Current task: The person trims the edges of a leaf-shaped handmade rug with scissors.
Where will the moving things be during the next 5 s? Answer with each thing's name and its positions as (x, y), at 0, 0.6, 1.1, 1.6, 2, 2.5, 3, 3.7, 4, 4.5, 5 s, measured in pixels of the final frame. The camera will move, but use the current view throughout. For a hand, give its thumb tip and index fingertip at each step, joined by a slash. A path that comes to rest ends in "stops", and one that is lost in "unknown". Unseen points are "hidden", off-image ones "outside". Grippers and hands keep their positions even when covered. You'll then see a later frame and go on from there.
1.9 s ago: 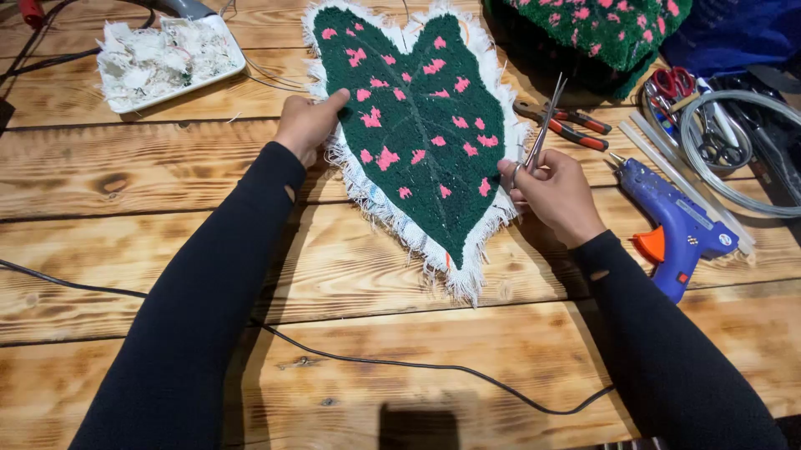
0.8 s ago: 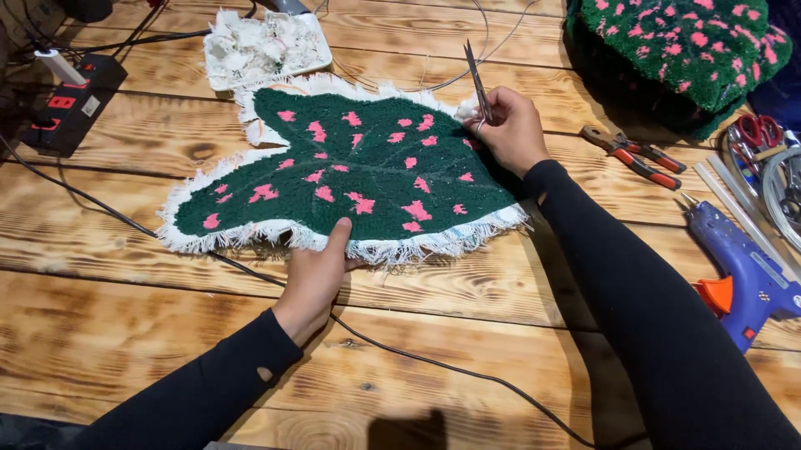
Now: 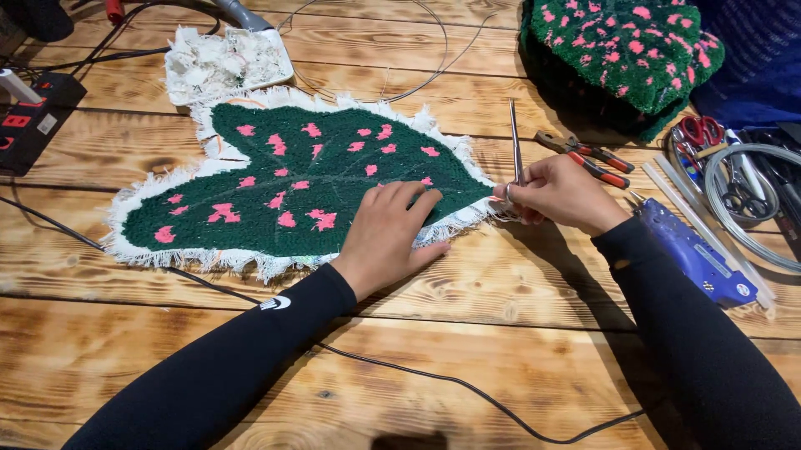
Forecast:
long silver scissors: (517, 156) (506, 192) (540, 261) (535, 280) (538, 284) (535, 285) (529, 287) stops
left hand: (443, 245)/(436, 197) (421, 234)/(428, 218) (445, 245)/(458, 216) (456, 251)/(463, 242) (464, 250)/(468, 242) (470, 251)/(473, 247) (471, 253)/(474, 247) (474, 252)/(471, 250) (474, 252)/(471, 249) (474, 252)/(462, 258) (474, 254)/(462, 260)
right hand: (498, 191)/(518, 208) (511, 232)/(509, 235) (552, 288)/(563, 308) (550, 305)/(554, 332) (559, 311)/(557, 340) (556, 313)/(557, 343) (543, 317)/(559, 349) (547, 314)/(549, 344) (541, 312)/(550, 343) (544, 311)/(551, 339) (541, 312)/(560, 341)

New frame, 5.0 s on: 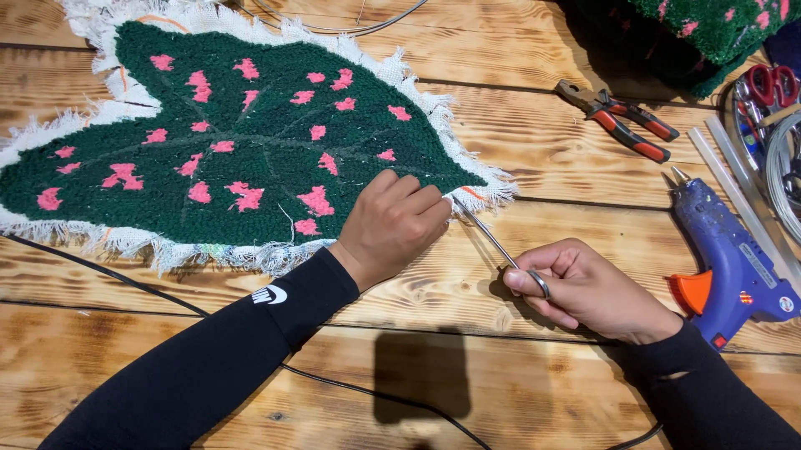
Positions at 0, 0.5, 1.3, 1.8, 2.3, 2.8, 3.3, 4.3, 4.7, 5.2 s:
long silver scissors: (499, 249) (512, 248) (501, 253) (494, 257) (484, 255) (480, 259) (481, 254) stops
left hand: (443, 216)/(430, 222) (447, 220)/(436, 215) (417, 229)/(419, 220) (416, 227)/(420, 220) (420, 230)/(427, 216) stops
right hand: (511, 275)/(530, 304) (530, 267)/(535, 301) (521, 274)/(528, 313) (512, 282)/(524, 318) (501, 284)/(513, 318) (490, 291)/(517, 319) (494, 279)/(516, 310) (490, 280)/(512, 309) stops

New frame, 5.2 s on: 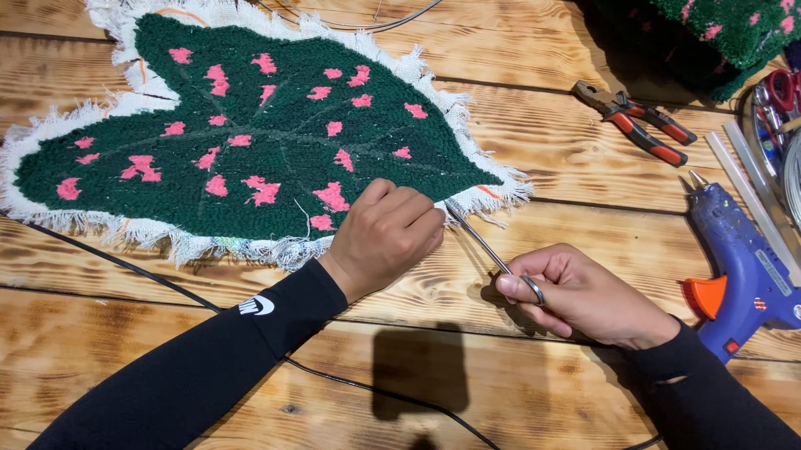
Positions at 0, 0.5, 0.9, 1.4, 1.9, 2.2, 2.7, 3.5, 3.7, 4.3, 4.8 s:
long silver scissors: (492, 255) (496, 254) (491, 262) (486, 262) (482, 261) (480, 262) (482, 258) (479, 257) (476, 256) (475, 259) (482, 258)
left hand: (440, 229)/(430, 228) (439, 227)/(429, 225) (424, 234)/(429, 198) (419, 226)/(425, 212) (421, 226)/(424, 217) (423, 228)/(424, 220) (424, 228)/(423, 218) (424, 227)/(424, 219) (425, 228)/(423, 218) (407, 227)/(411, 212) (407, 232)/(407, 226)
right hand: (501, 282)/(523, 313) (511, 280)/(526, 309) (502, 283)/(519, 316) (502, 284)/(517, 322) (495, 285)/(509, 319) (488, 291)/(515, 318) (493, 280)/(508, 314) (487, 278)/(511, 311) (483, 281)/(511, 311) (490, 277)/(504, 316) (499, 284)/(512, 322)

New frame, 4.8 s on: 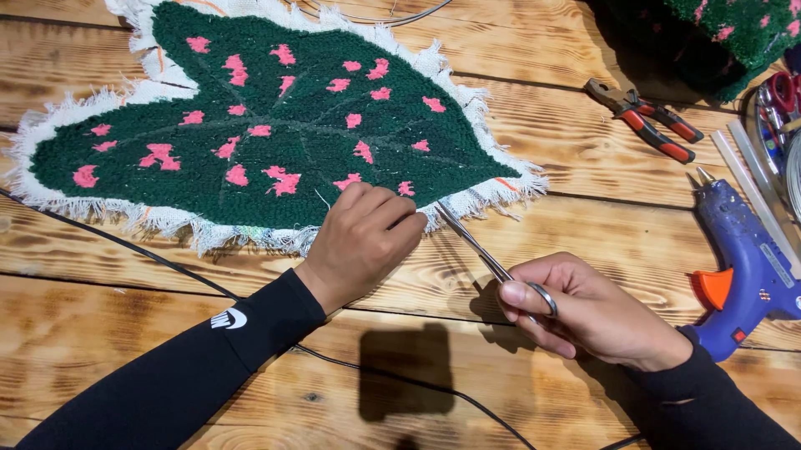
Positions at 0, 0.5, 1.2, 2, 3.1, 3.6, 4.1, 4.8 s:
long silver scissors: (491, 261) (479, 265) (473, 266) (479, 265) (476, 269) (489, 272) (478, 269) (473, 268)
right hand: (508, 288)/(520, 327) (492, 289)/(508, 324) (479, 296)/(509, 326) (490, 294)/(514, 325) (487, 296)/(509, 329) (503, 299)/(520, 332) (493, 292)/(509, 325) (490, 285)/(497, 326)

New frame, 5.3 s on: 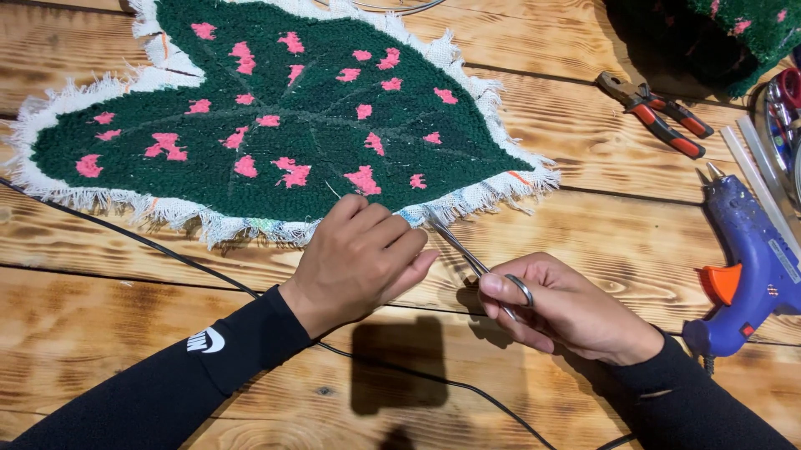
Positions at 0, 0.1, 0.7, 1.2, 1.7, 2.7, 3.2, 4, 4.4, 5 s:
left hand: (430, 256)/(407, 251) (421, 246)/(408, 225) (396, 223)/(406, 201) (402, 228)/(407, 217) (406, 228)/(411, 215) (409, 253)/(428, 236) (404, 231)/(414, 217) (403, 232)/(407, 224) stops
right hand: (490, 281)/(497, 320) (494, 280)/(501, 319) (505, 290)/(515, 330) (488, 289)/(497, 330) (491, 293)/(498, 334) (492, 292)/(503, 332) (490, 288)/(499, 330) (492, 287)/(501, 329) (499, 289)/(506, 329) (492, 293)/(501, 334)

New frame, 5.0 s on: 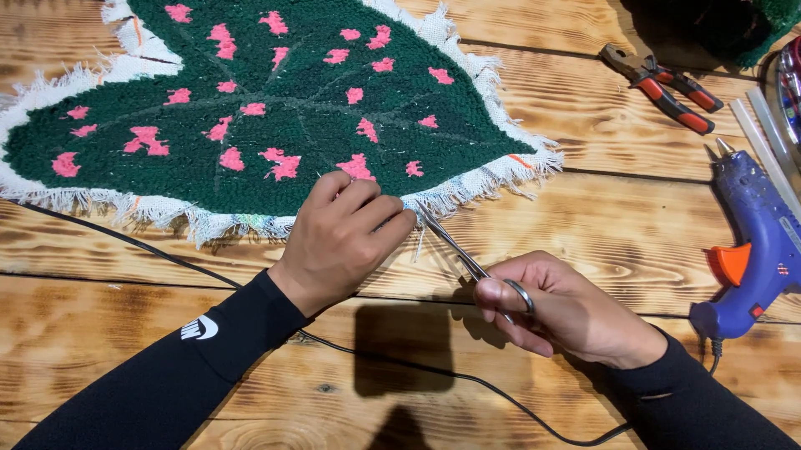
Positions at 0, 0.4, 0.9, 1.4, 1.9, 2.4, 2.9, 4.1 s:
long silver scissors: (472, 262) (462, 264) (453, 266) (455, 264) (456, 264) (458, 265) (453, 264) (496, 272)
right hand: (489, 285)/(499, 327) (476, 293)/(495, 326) (465, 290)/(488, 330) (464, 292)/(483, 327) (465, 294)/(478, 327) (467, 294)/(489, 329) (467, 295)/(476, 326) (518, 289)/(521, 333)

